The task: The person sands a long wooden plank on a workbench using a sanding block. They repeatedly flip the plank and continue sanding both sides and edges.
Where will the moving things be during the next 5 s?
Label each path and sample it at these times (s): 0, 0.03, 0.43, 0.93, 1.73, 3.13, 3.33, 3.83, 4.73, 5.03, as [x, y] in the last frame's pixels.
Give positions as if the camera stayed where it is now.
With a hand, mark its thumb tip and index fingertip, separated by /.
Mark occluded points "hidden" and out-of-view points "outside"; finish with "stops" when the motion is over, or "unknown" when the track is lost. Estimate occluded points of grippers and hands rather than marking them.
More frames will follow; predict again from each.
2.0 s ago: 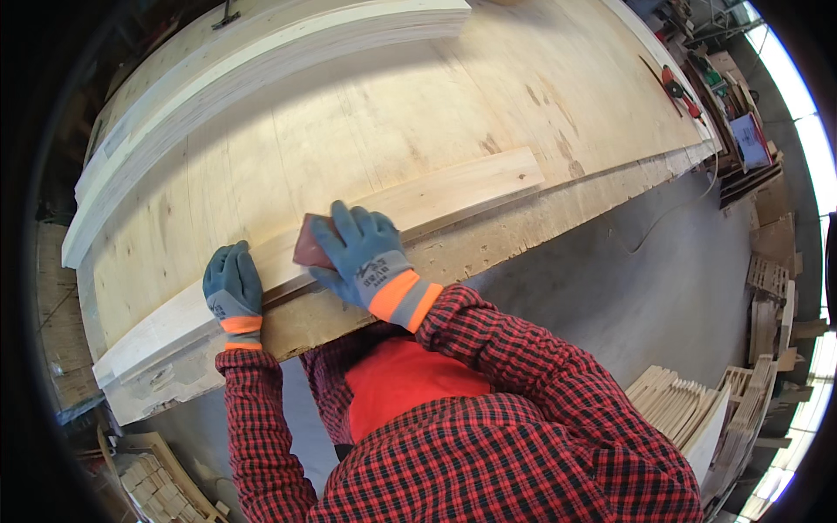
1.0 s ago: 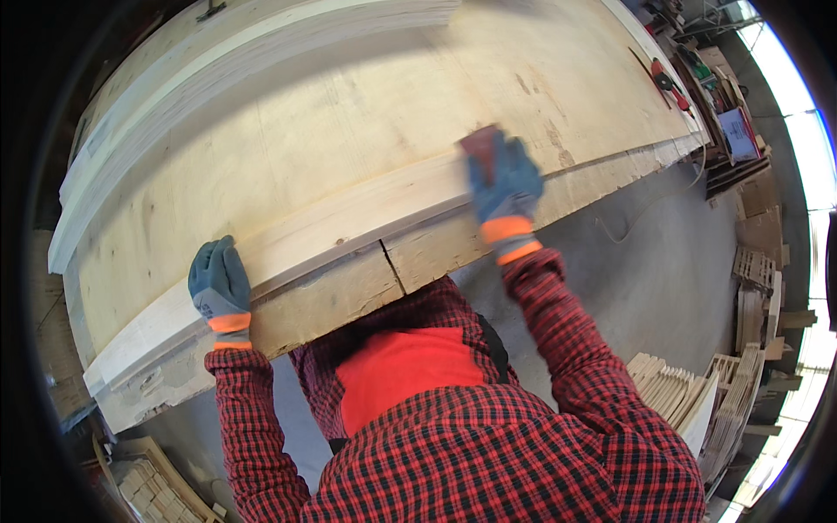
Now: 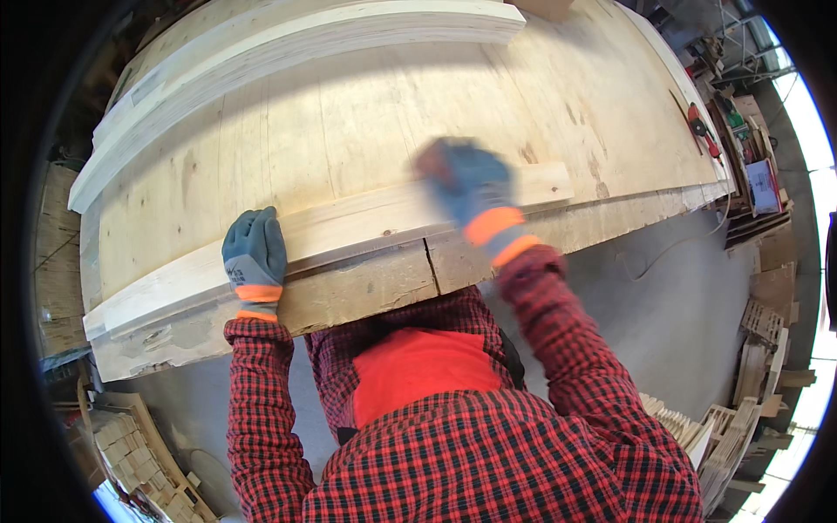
reddish-brown sanding block: [433, 163] [472, 155] [320, 220] [424, 192] [397, 199] [337, 204] [548, 172] [345, 248] [556, 175] [298, 232]
long pale wooden plank: [353, 222] [353, 222] [354, 220] [356, 223] [355, 222] [319, 238] [345, 230] [329, 234] [344, 230] [355, 225]
left hand: [270, 218]/[271, 211] [271, 218]/[271, 211] [272, 219]/[271, 210] [271, 220]/[269, 212] [272, 217]/[272, 214] [227, 238]/[228, 232] stops
right hand: [401, 194]/[414, 159] [451, 174]/[467, 146] [347, 223]/[350, 185] [431, 200]/[437, 193] [402, 227]/[415, 176] [353, 215]/[362, 193] [530, 175]/[544, 152] [374, 271]/[357, 228] [541, 179]/[558, 154] [318, 249]/[318, 217]

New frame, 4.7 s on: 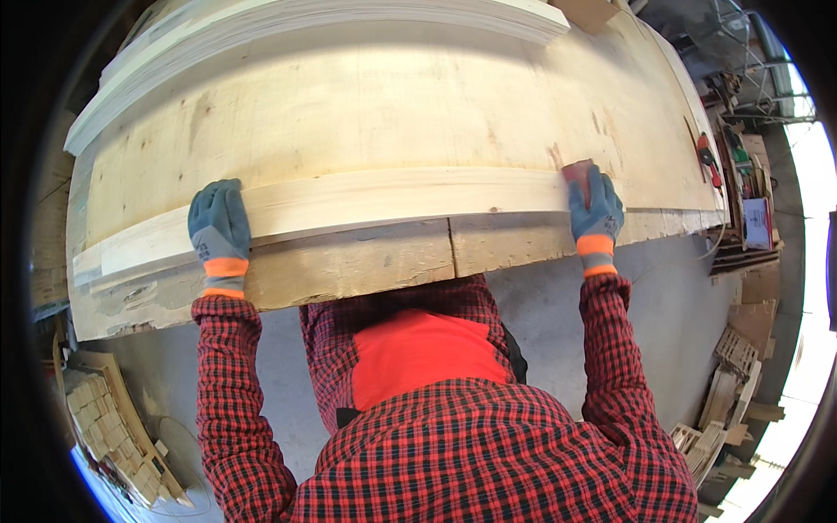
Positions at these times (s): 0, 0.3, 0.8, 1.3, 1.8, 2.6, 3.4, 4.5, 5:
reddish-brown sanding block: [578, 178] [314, 194] [601, 169] [511, 159] [491, 133] [284, 168] [325, 194] [561, 172] [509, 155]
long pale wooden plank: [360, 199] [369, 195] [382, 194] [374, 192] [399, 182] [364, 183] [391, 192] [382, 195] [382, 196]
left hand: [232, 191]/[235, 184] [226, 194]/[230, 187] [220, 195]/[225, 187] [214, 196]/[219, 190] [277, 170]/[273, 175] [195, 198]/[201, 194] [243, 177]/[245, 178] [216, 192]/[217, 194] [219, 192]/[221, 192]
right hand: [563, 179]/[582, 159] [332, 214]/[338, 180] [594, 168]/[598, 163] [510, 174]/[520, 159] [484, 146]/[492, 137] [300, 191]/[308, 151] [348, 224]/[350, 174] [547, 166]/[554, 159] [501, 164]/[510, 150]

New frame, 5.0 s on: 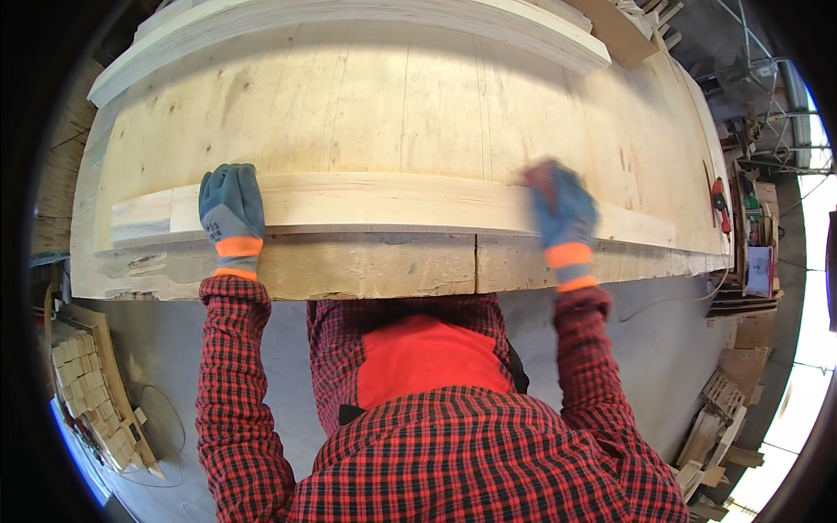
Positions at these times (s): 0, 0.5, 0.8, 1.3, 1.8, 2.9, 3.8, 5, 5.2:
reddish-brown sanding block: [539, 180] [303, 172] [581, 208] [414, 194] [293, 211] [486, 196] [344, 174] [460, 198] [270, 218]
long pale wooden plank: [412, 203] [412, 200] [409, 199] [405, 202] [413, 199] [459, 190] [455, 187] [438, 189] [445, 190]
left hand: [248, 172]/[249, 172] [247, 173]/[249, 170] [247, 175]/[250, 172] [243, 171]/[248, 170] [244, 172]/[248, 171] [273, 163]/[273, 168] [229, 189]/[230, 177] [202, 193]/[205, 181] [201, 191]/[204, 180]
right hand: [531, 188]/[540, 176] [327, 203]/[334, 157] [565, 207]/[587, 187] [427, 216]/[442, 176] [320, 238]/[322, 192] [479, 221]/[496, 181] [364, 184]/[371, 157] [462, 216]/[467, 180] [295, 244]/[287, 196]

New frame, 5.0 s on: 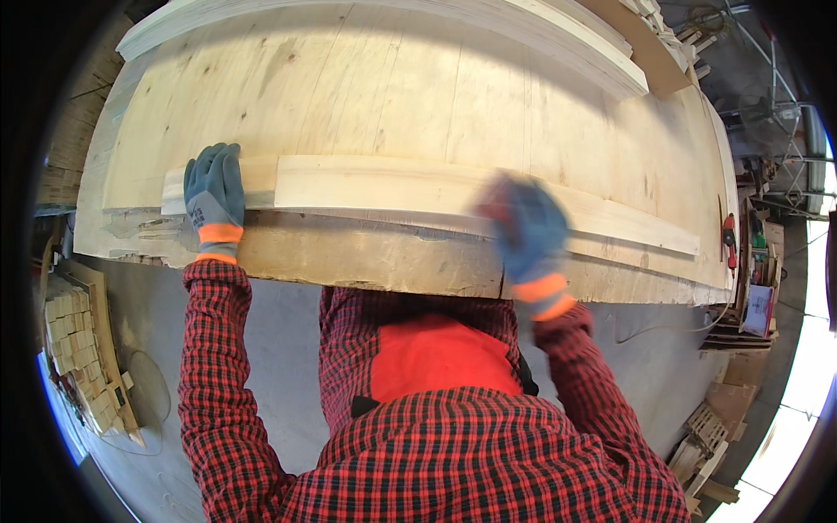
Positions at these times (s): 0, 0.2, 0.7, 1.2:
reddish-brown sanding block: [494, 203] [302, 195] [533, 195] [497, 194]
right hand: [493, 221]/[504, 187] [324, 226]/[323, 176] [520, 205]/[529, 187] [490, 216]/[507, 176]

